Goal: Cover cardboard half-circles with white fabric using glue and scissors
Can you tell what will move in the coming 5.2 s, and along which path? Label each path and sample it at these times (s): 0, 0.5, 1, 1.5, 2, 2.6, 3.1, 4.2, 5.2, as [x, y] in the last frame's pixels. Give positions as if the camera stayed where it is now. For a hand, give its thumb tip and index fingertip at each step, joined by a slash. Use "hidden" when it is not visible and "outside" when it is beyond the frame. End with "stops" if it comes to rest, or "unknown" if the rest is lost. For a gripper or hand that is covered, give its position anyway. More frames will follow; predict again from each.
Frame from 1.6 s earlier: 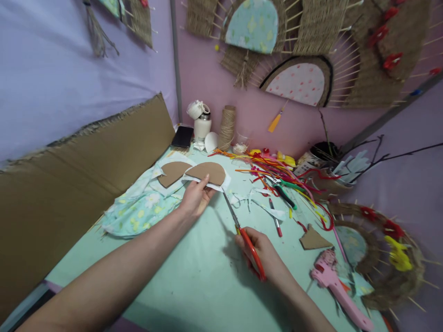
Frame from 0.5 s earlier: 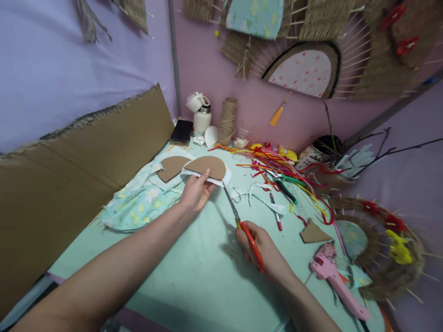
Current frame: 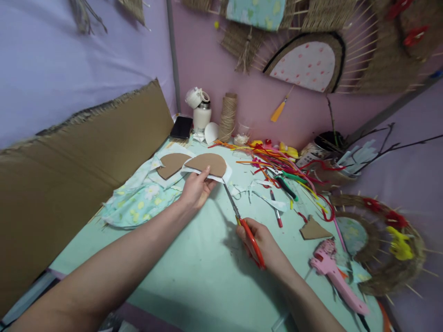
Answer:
cardboard half-circle backed with white fabric: [208, 165] [208, 166] [200, 160] [237, 183] [236, 216] [211, 152] [212, 157] stops
red and yellow handled scissors: [241, 221] [241, 222] [241, 222] [278, 203] [281, 201] [248, 219] stops
left hand: [210, 166]/[209, 159] [210, 167]/[209, 159] [206, 164]/[202, 156] [242, 194]/[240, 186] [224, 209]/[227, 209] [206, 161]/[207, 151] [207, 164]/[208, 155] stops
right hand: [232, 224]/[243, 237] [231, 227]/[244, 237] [231, 230]/[246, 238] [255, 208]/[263, 210] [263, 209]/[271, 209] [244, 229]/[241, 230] [239, 225]/[244, 234] [236, 229]/[244, 234] [237, 227]/[247, 234]

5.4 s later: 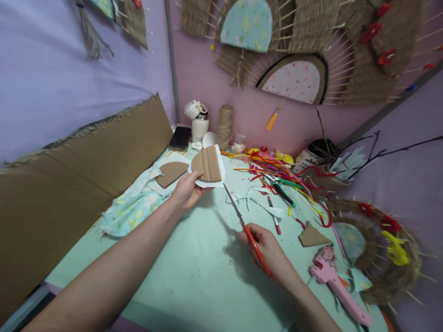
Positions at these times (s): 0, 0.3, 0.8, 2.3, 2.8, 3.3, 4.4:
red and yellow handled scissors: [244, 227] [244, 227] [243, 227] [243, 227] [244, 226] [245, 227] [253, 218]
left hand: [203, 172]/[204, 164] [202, 171]/[203, 162] [201, 170]/[202, 160] [206, 173]/[207, 163] [206, 173]/[207, 163] [205, 173]/[205, 162] [210, 177]/[213, 165]
right hand: [235, 234]/[246, 242] [234, 235]/[242, 242] [235, 234]/[238, 243] [236, 232]/[240, 242] [235, 234]/[241, 242] [237, 235]/[246, 243] [246, 221]/[250, 231]

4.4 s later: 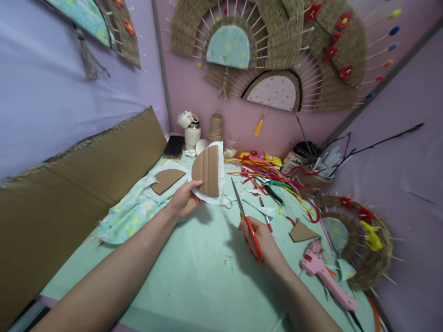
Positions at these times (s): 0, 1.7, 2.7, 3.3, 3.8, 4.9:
cardboard half-circle backed with white fabric: [208, 172] [237, 212] [242, 229] [240, 228] [233, 216] [232, 213]
red and yellow handled scissors: [244, 219] [256, 236] stops
left hand: [202, 182]/[206, 171] [246, 228]/[241, 207] [247, 232]/[247, 216] [246, 231]/[245, 218] [238, 217]/[236, 202] [235, 214]/[237, 201]
right hand: [238, 221]/[242, 231] [252, 210]/[250, 223] unknown

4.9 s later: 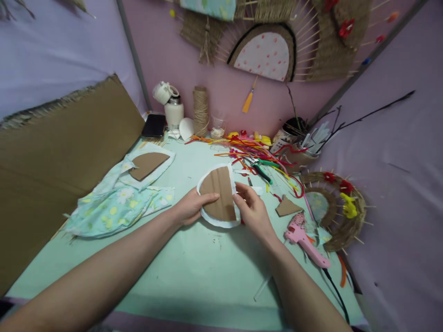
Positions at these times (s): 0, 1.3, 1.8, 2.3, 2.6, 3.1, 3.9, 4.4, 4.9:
cardboard half-circle backed with white fabric: [219, 196] [223, 191] [224, 193] [226, 190] [214, 192] [188, 169] [168, 161] [171, 162] [175, 164]
red and yellow handled scissors: [242, 216] [242, 216] [242, 216] [242, 216] [240, 207] [237, 197] [222, 202] [220, 204] [220, 206]
left hand: [221, 196]/[223, 182] [199, 173]/[221, 181] [211, 192]/[218, 181] [206, 190]/[218, 180] [223, 196]/[225, 190] [197, 172]/[197, 163] [176, 159]/[175, 150] [181, 160]/[181, 151] [184, 163]/[184, 153]
right hand: [233, 195]/[234, 184] [244, 187]/[244, 176] [260, 178]/[243, 178] [243, 188]/[239, 184] [234, 191]/[230, 187] [243, 207]/[244, 205] [219, 206]/[220, 210] [216, 209]/[218, 215] [217, 209]/[220, 217]

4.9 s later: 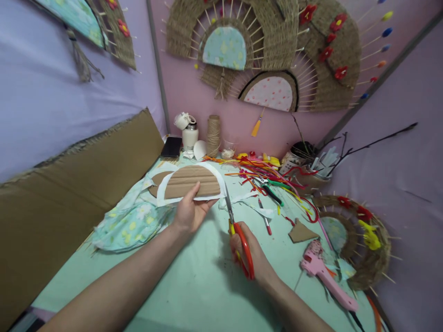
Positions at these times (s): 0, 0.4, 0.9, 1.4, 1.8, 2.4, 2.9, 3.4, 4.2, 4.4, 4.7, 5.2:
left hand: [200, 182]/[200, 173] [201, 183]/[201, 174] [201, 183]/[202, 174] [201, 182]/[201, 174] [201, 182]/[201, 174] [200, 182]/[201, 173] [202, 182]/[204, 174] [204, 184]/[207, 177] [204, 183]/[206, 175] [205, 184]/[207, 176] [208, 186]/[210, 180] [208, 186]/[211, 179]

